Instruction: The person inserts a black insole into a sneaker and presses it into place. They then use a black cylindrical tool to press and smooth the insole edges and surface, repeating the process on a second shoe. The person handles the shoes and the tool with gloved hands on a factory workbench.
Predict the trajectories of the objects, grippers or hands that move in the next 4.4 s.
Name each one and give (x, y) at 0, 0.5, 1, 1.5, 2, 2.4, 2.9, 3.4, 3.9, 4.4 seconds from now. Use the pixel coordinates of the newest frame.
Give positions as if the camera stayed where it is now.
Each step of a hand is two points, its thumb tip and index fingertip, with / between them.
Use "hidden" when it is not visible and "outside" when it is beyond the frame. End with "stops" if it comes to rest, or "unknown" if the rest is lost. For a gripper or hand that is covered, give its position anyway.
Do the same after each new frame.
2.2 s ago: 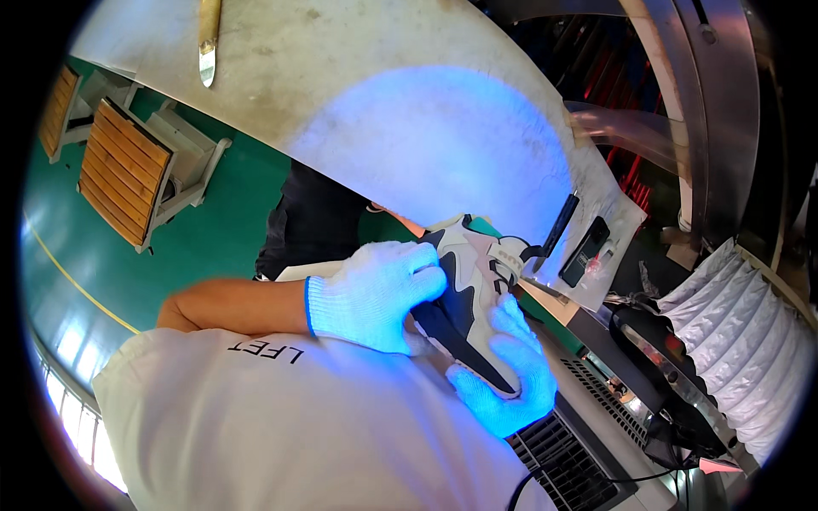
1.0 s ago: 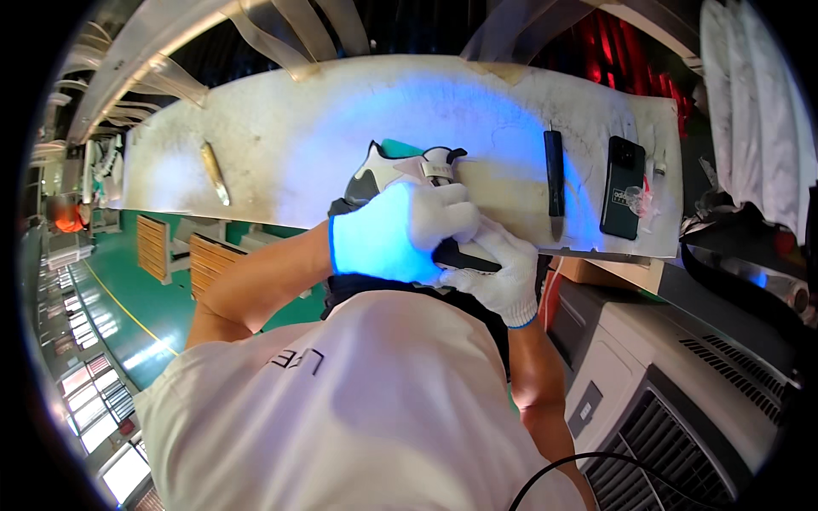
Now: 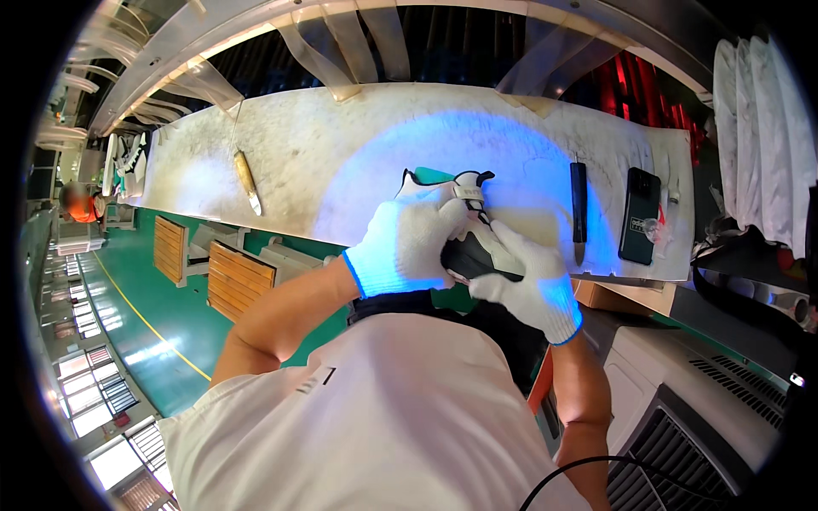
grey and black sneaker on a green last: (463, 227) (443, 229) (486, 198) (532, 214) (530, 241) (532, 247) (548, 244) (571, 265) (534, 302) (484, 290)
left hand: (455, 270)/(450, 233) (415, 213)/(428, 182) (424, 235)/(453, 166) (486, 248)/(494, 172) (484, 275)/(498, 194) (480, 273)/(500, 193) (505, 264)/(515, 206) (517, 281)/(514, 249) (516, 352)/(531, 322) (454, 345)/(434, 205)
right hand: (472, 285)/(492, 225) (496, 242)/(526, 215) (541, 158)/(507, 156) (574, 275)/(560, 149) (560, 327)/(561, 176) (541, 324)/(558, 189) (576, 300)/(581, 172) (600, 278)/(618, 195) (591, 353)/(603, 259) (507, 373)/(566, 286)

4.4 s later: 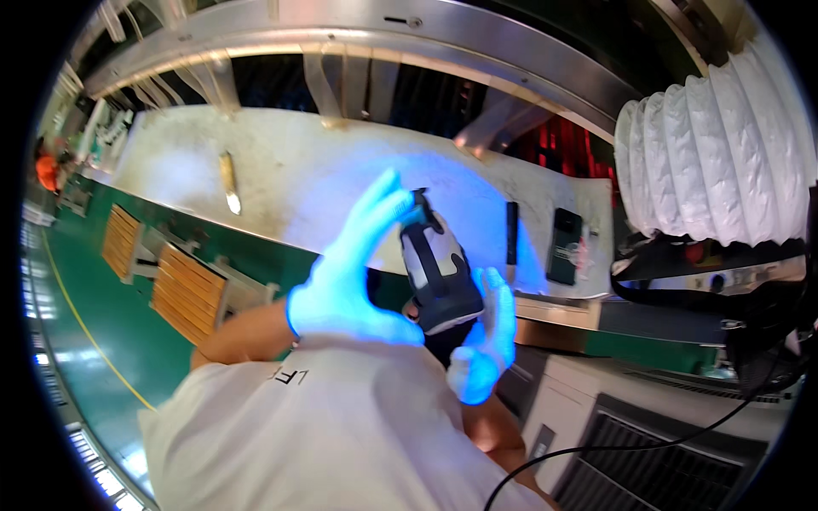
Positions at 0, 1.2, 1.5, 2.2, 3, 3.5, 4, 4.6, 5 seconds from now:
grey and black sneaker on a green last: (438, 271) (365, 239) (358, 240) (359, 244) (425, 227) (403, 231) (414, 229) stops
black cylindrical hand tool: (511, 239) (429, 229) (423, 228) (438, 232) (481, 239) (477, 223) (496, 220) (470, 209) (478, 218)
left hand: (412, 322)/(413, 197) (357, 275)/(355, 208) (345, 274)/(345, 209) (351, 278)/(326, 184) (422, 266)/(435, 213) (356, 264)/(372, 198) (410, 273)/(432, 193) (437, 274)/(432, 187) (430, 272)/(431, 189)
right hand: (457, 344)/(500, 276) (473, 178)/(446, 189) (457, 177)/(433, 190) (466, 194)/(444, 206) (475, 212)/(470, 216) (444, 203)/(451, 209) (502, 174)/(491, 179) (473, 172)/(459, 190) (484, 174)/(472, 194)

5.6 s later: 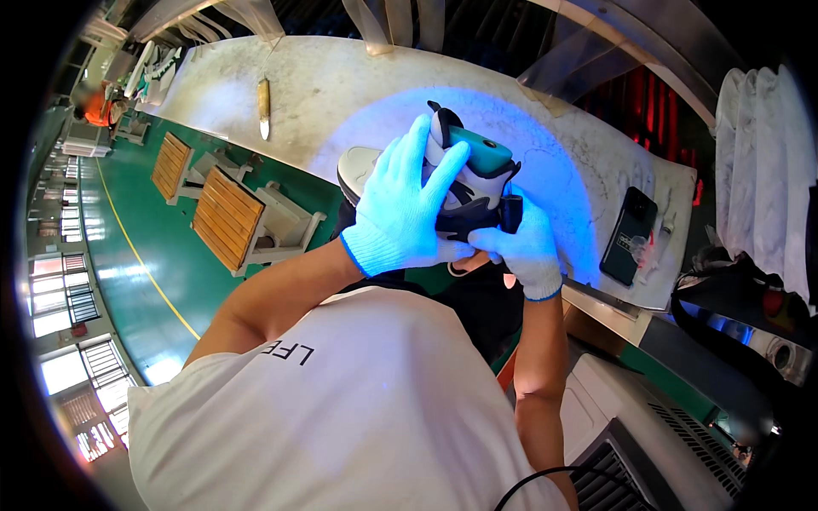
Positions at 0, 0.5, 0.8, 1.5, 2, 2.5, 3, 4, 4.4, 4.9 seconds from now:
grey and black sneaker on a green last: (450, 181) (453, 175) (451, 180) (450, 178) (448, 184) (444, 182) (441, 192) (417, 215) (419, 215) (419, 195)
black cylindrical hand tool: (510, 217) (508, 212) (505, 215) (501, 212) (505, 228) (538, 236) (505, 221) (501, 227) (493, 213) (516, 162)
left hand: (459, 239)/(467, 142) (452, 227)/(468, 140) (453, 235)/(465, 153) (421, 221)/(425, 129) (444, 224)/(432, 140) (443, 227)/(435, 143) (445, 231)/(438, 154) (405, 225)/(396, 201) (405, 224)/(401, 200) (422, 227)/(420, 164)
right hand: (475, 236)/(481, 198) (475, 221)/(483, 197) (466, 223)/(486, 193) (453, 223)/(490, 194) (462, 241)/(484, 209) (549, 184)/(537, 197) (510, 176)/(502, 194) (483, 186)/(472, 192) (470, 176)/(460, 189) (486, 114)/(499, 126)

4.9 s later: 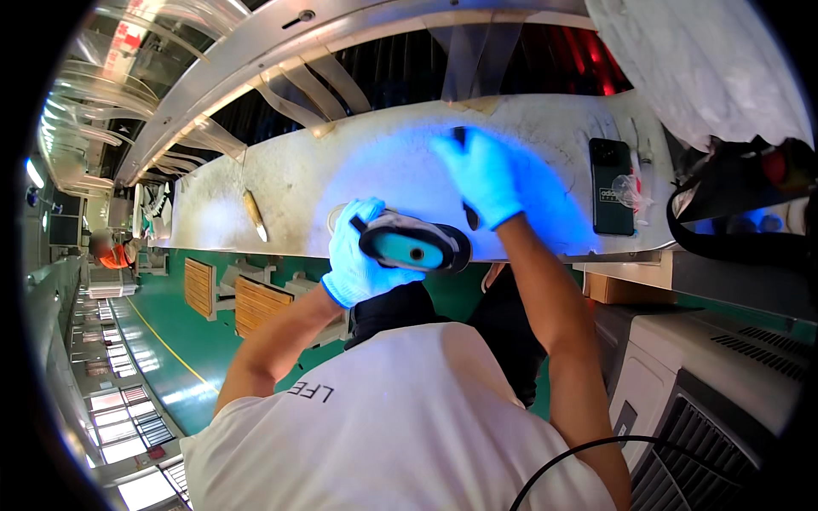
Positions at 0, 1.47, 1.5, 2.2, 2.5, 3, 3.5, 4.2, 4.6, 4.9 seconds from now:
grey and black sneaker on a green last: (403, 243) (427, 176) (427, 173) (431, 161) (430, 164) (416, 188) hidden hidden hidden hidden
black cylindrical hand tool: (465, 179) (524, 238) (526, 238) (496, 226) (501, 225) (535, 202) stops
left hand: (418, 268)/(392, 216) (421, 193)/(399, 146) (421, 180)/(399, 139) (417, 198)/(403, 134) (414, 200)/(400, 139) (403, 230)/(382, 172) (394, 246)/(368, 205) (402, 222)/(391, 204) (430, 242)/(428, 232) (440, 268)/(439, 259)
right hand: (430, 147)/(450, 150) (518, 189)/(519, 190) (521, 189)/(522, 192) (471, 213)/(484, 207) (476, 217)/(493, 214) (429, 207)/(438, 169) unknown

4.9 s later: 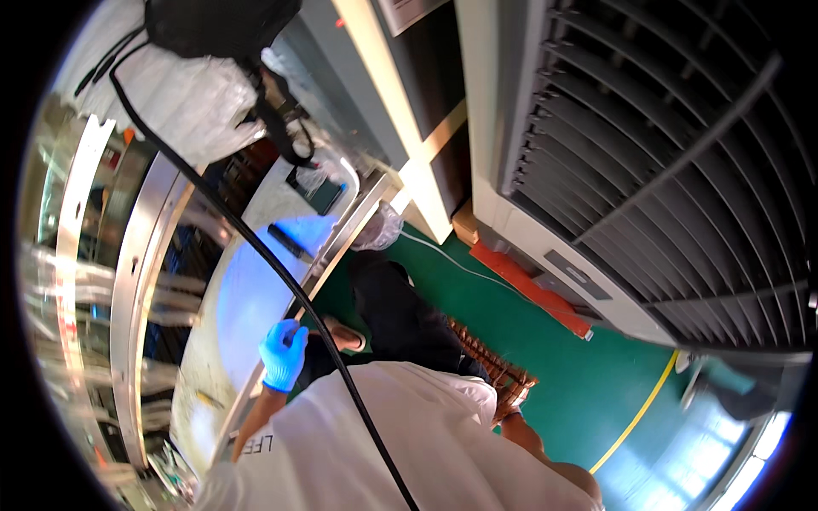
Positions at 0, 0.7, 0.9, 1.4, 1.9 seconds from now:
left hand: (301, 331)/(296, 327) (325, 358)/(316, 349) (329, 355)/(322, 347) (341, 350)/(333, 341) (355, 346)/(349, 337)
right hand: (502, 396)/(500, 401) (475, 368)/(476, 373) (477, 364)/(479, 369) (481, 361)/(484, 365) (534, 371)/(538, 374)

